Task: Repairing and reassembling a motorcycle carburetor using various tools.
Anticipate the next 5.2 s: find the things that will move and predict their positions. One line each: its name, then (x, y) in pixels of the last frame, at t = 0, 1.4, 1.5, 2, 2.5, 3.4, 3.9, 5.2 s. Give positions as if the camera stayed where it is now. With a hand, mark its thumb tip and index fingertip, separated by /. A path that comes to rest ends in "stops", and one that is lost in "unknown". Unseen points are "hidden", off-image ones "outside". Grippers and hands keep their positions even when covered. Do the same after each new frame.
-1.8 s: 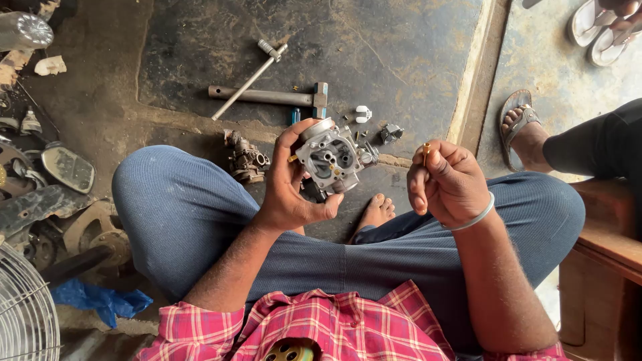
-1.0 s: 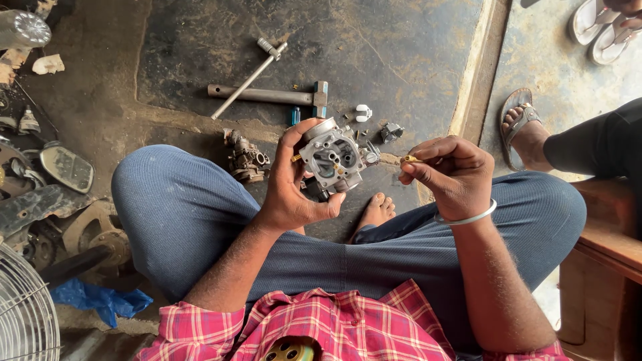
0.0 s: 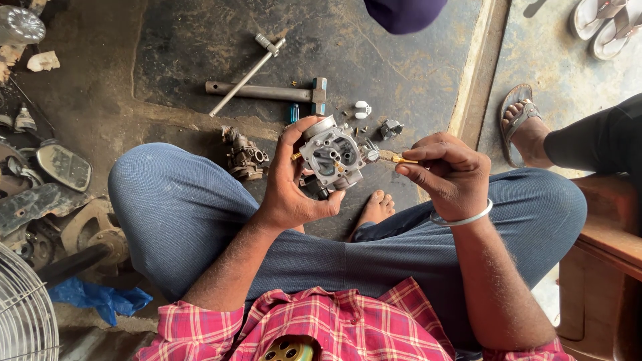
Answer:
silver carburetor body: (332, 157) (333, 157) (332, 157) (297, 153) (345, 182) (344, 177) stops
small brass jet tube: (404, 160) (427, 147) (426, 148) (382, 155) (404, 155) (403, 147) (404, 149) (411, 159)
left hand: (340, 196)/(316, 121) (341, 197)/(315, 120) (341, 196)/(315, 121) (301, 211)/(299, 135) (348, 217)/(331, 143) (345, 212)/(328, 140) stops
right hand: (400, 171)/(407, 158) (436, 156)/(428, 138) (434, 157)/(427, 141) (393, 160)/(388, 143) (415, 165)/(410, 139) (407, 164)/(405, 129) (404, 167)/(404, 134) (410, 165)/(413, 154)

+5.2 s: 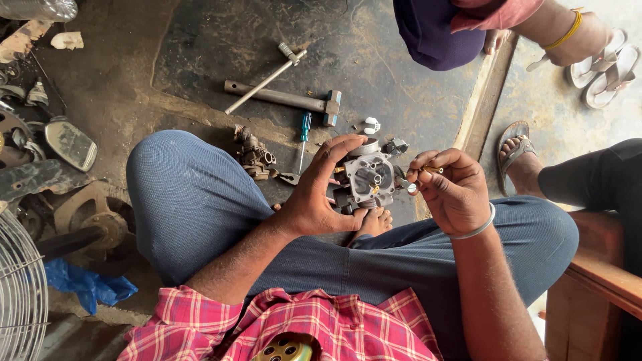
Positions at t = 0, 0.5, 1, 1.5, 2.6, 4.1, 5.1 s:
silver carburetor body: (369, 176) (376, 194) (361, 166) (359, 158) (385, 200) (319, 143) (296, 125)
small brass jet tube: (432, 169) (439, 165) (427, 157) (422, 163) hidden hidden hidden
left hand: (365, 212)/(361, 141) (371, 230)/(375, 166) (342, 189)/(345, 126) (348, 185)/(340, 125) (367, 211)/(385, 226) (343, 173)/(309, 110) (322, 143)/(285, 98)
right hand: (430, 175)/(435, 164) (435, 171)/(442, 159) (430, 168)/(432, 149) (424, 170)/(420, 151) (397, 245)/(400, 172) (376, 192)/(378, 146) (377, 157)/(379, 145)

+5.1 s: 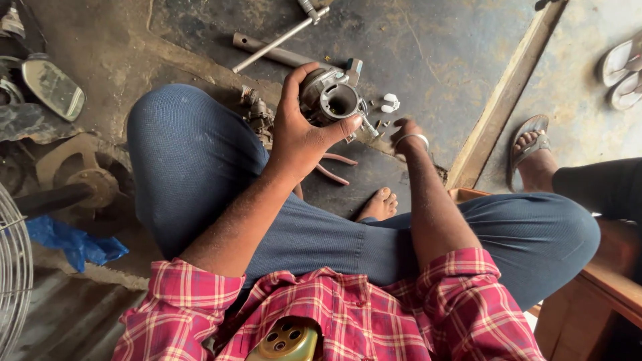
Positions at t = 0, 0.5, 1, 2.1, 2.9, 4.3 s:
silver carburetor body: (331, 98) (336, 101) (402, 146) (415, 154) (406, 154) (413, 127)
left hand: (359, 121)/(321, 66) (359, 124)/(326, 70) (405, 180)/(413, 111) (407, 190)/(431, 136) (409, 197)/(398, 88) (460, 249)/(429, 129)
right hand: (391, 139)/(394, 126) (471, 73)/(478, 58) (432, 142)/(435, 120) (438, 168)/(443, 158) (440, 146)/(440, 136) (433, 135)/(439, 112)

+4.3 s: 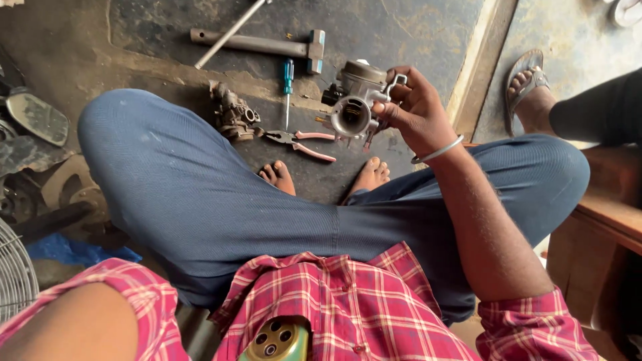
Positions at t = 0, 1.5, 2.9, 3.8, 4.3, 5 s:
silver carburetor body: (358, 100) (370, 98) (141, 58) (135, 56) (216, 60) (272, 62)
blue-handled screwdriver: (288, 86) (288, 86) hidden (281, 113) (345, 121) (303, 133)
left hand: (332, 225)/(272, 104) (309, 144)/(302, 97) (71, 69)/(148, 33) (86, 80)/(165, 44) (167, 69)/(240, 51) (231, 71)/(304, 64)
right hand: (379, 105)/(383, 79) (388, 96)/(403, 54) (281, 117)/(295, 114) (321, 167)/(320, 168) (359, 149)/(348, 127) (323, 150)/(322, 139)

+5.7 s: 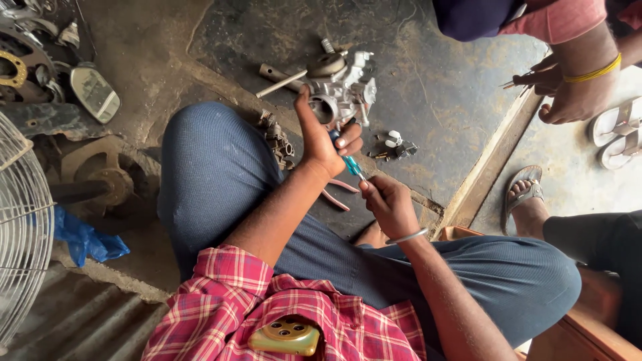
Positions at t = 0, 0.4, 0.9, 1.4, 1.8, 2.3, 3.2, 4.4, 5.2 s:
silver carburetor body: (336, 88) (303, 74) (303, 77) (315, 89) (328, 93) (351, 98) (417, 189) (440, 184) (436, 182)
blue-handled screwdriver: (350, 162) (333, 143) (335, 143) (355, 160) (360, 163) (364, 174) (526, 206) (582, 195) (551, 170)
left hand: (298, 87)/(356, 100) (264, 76)/(329, 80) (265, 78)/(330, 83) (281, 90)/(341, 102) (295, 96)/(349, 107) (313, 96)/(364, 111) (404, 181)/(429, 179) (431, 163)/(440, 148) (427, 162)/(433, 150)
right hand: (362, 185)/(364, 196) (398, 184)/(396, 179) (400, 183)/(393, 173) (381, 181)/(375, 172) (382, 179)/(376, 170) (385, 200)/(376, 185) (478, 214)/(475, 198) (522, 181)/(546, 168) (493, 165)/(507, 153)

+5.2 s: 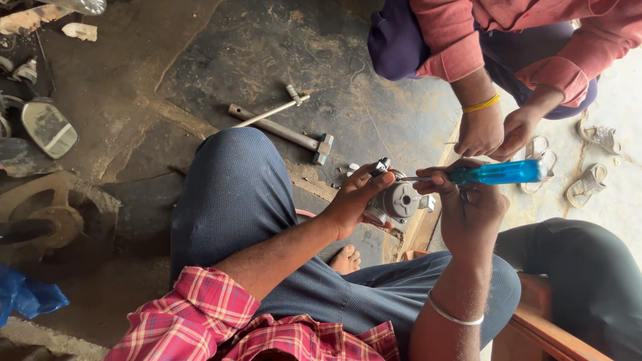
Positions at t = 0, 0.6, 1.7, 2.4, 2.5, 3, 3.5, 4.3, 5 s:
silver carburetor body: (395, 198) (394, 196) (396, 204) (397, 222) (396, 221) (390, 218) (324, 222) (307, 229) (297, 229)
blue-handled screwdriver: (480, 174) (481, 172) (468, 204) (447, 220) (448, 215) (464, 216) (422, 280) (357, 317) (368, 316)
left hand: (387, 178)/(390, 172) (388, 177)/(390, 171) (394, 186)/(396, 173) (398, 202)/(403, 196) (394, 197)/(399, 197) (387, 187)/(391, 196) (339, 230)/(332, 198) (326, 238)/(323, 203) (319, 243)/(310, 207)
right hand: (439, 173)/(448, 164) (440, 172)/(448, 163) (598, 230)/(532, 226) (599, 241)/(527, 260) (603, 232)/(525, 256) (548, 221)/(481, 227) (486, 294)/(455, 276) (375, 321)/(348, 329) (371, 327)/(375, 306)

